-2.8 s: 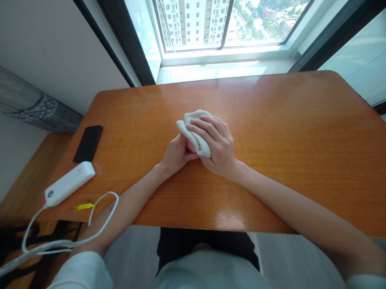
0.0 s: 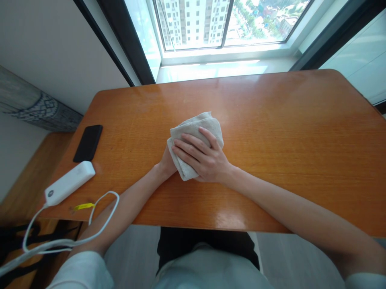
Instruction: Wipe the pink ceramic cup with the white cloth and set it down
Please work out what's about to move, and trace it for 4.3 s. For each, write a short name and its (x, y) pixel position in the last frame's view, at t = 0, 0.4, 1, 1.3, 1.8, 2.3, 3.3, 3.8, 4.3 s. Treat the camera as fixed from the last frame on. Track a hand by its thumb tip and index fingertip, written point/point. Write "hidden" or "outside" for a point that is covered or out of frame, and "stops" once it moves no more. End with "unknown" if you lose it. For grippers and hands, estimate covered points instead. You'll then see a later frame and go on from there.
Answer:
pink ceramic cup: hidden hidden (194, 137) (195, 137) (198, 134) (199, 135) (188, 144) hidden hidden
white cloth: (195, 142) (195, 134) (203, 125) (208, 122) (215, 120) (216, 122) (198, 131) (193, 139) (194, 136)
right hand: (185, 166)/(167, 155) (191, 157)/(180, 136) (205, 136)/(194, 119) (210, 130)/(201, 114) (216, 119)/(206, 124) (217, 124)/(206, 120) (194, 143)/(185, 127) (191, 155)/(175, 143) (190, 154)/(179, 136)

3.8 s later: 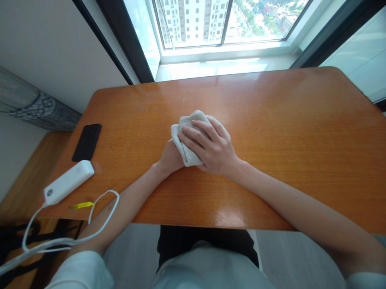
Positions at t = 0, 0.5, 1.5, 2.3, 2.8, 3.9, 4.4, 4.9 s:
pink ceramic cup: hidden hidden (199, 135) (194, 138) (190, 139) hidden hidden (192, 136)
white cloth: (192, 137) (193, 134) (214, 121) (197, 137) (201, 127) (196, 139) (194, 133) (205, 123)
right hand: (190, 153)/(174, 141) (189, 152)/(178, 134) (219, 118)/(206, 125) (185, 159)/(172, 140) (200, 138)/(193, 119) (184, 162)/(168, 147) (188, 155)/(178, 135) (206, 132)/(197, 114)

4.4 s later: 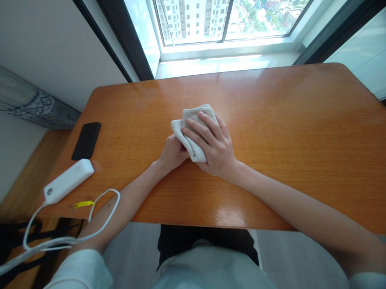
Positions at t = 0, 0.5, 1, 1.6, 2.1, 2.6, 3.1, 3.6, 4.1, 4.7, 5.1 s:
pink ceramic cup: hidden (192, 135) (197, 132) (191, 138) (187, 143) (198, 132) (200, 133) (195, 146) (189, 149) (198, 140) (205, 134)
white cloth: (194, 132) (206, 121) (214, 118) (194, 134) (197, 127) (214, 119) (217, 118) (203, 135) (199, 134) (206, 125) (221, 117)
right hand: (188, 154)/(178, 133) (207, 130)/(198, 112) (218, 116)/(205, 120) (187, 156)/(175, 138) (192, 147)/(184, 124) (217, 115)/(206, 122) (220, 118)/(208, 119) (198, 142)/(192, 129) (195, 143)/(187, 132) (209, 131)/(197, 122) (230, 110)/(212, 119)

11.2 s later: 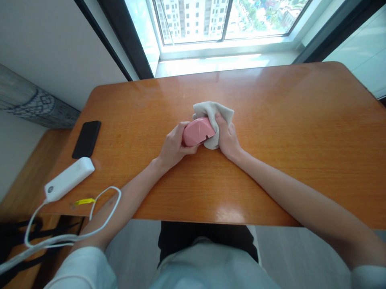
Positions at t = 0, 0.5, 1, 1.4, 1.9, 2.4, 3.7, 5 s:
pink ceramic cup: (198, 132) (196, 134) (193, 135) (191, 136) (198, 130) (199, 131) hidden (191, 138)
white cloth: (213, 118) (196, 136) (197, 127) (200, 124) (214, 116) (215, 116) (196, 130) (199, 125)
left hand: (198, 144)/(193, 128) (206, 147)/(195, 132) (200, 140)/(190, 140) (199, 143)/(192, 131) (199, 142)/(193, 127) (201, 144)/(192, 127) (201, 149)/(195, 133) (199, 146)/(193, 135)
right hand: (217, 112)/(205, 120) (186, 155)/(167, 140) (192, 146)/(179, 125) (202, 133)/(193, 110) (218, 113)/(205, 116) (218, 114)/(206, 120) (189, 141)/(180, 123) (200, 127)/(190, 118)

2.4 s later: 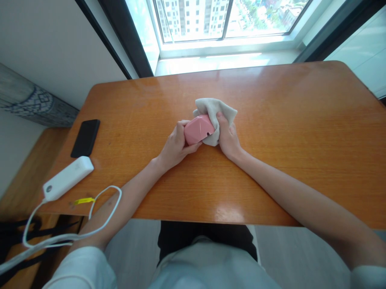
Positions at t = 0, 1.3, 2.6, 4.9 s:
pink ceramic cup: (199, 130) hidden (191, 137) hidden
white cloth: (215, 116) (197, 130) (199, 124) (197, 129)
left hand: (201, 143)/(192, 127) (200, 148)/(195, 132) (199, 145)/(193, 134) (196, 138)/(186, 139)
right hand: (219, 113)/(206, 120) (189, 141)/(180, 122) (201, 126)/(190, 117) (189, 149)/(178, 127)

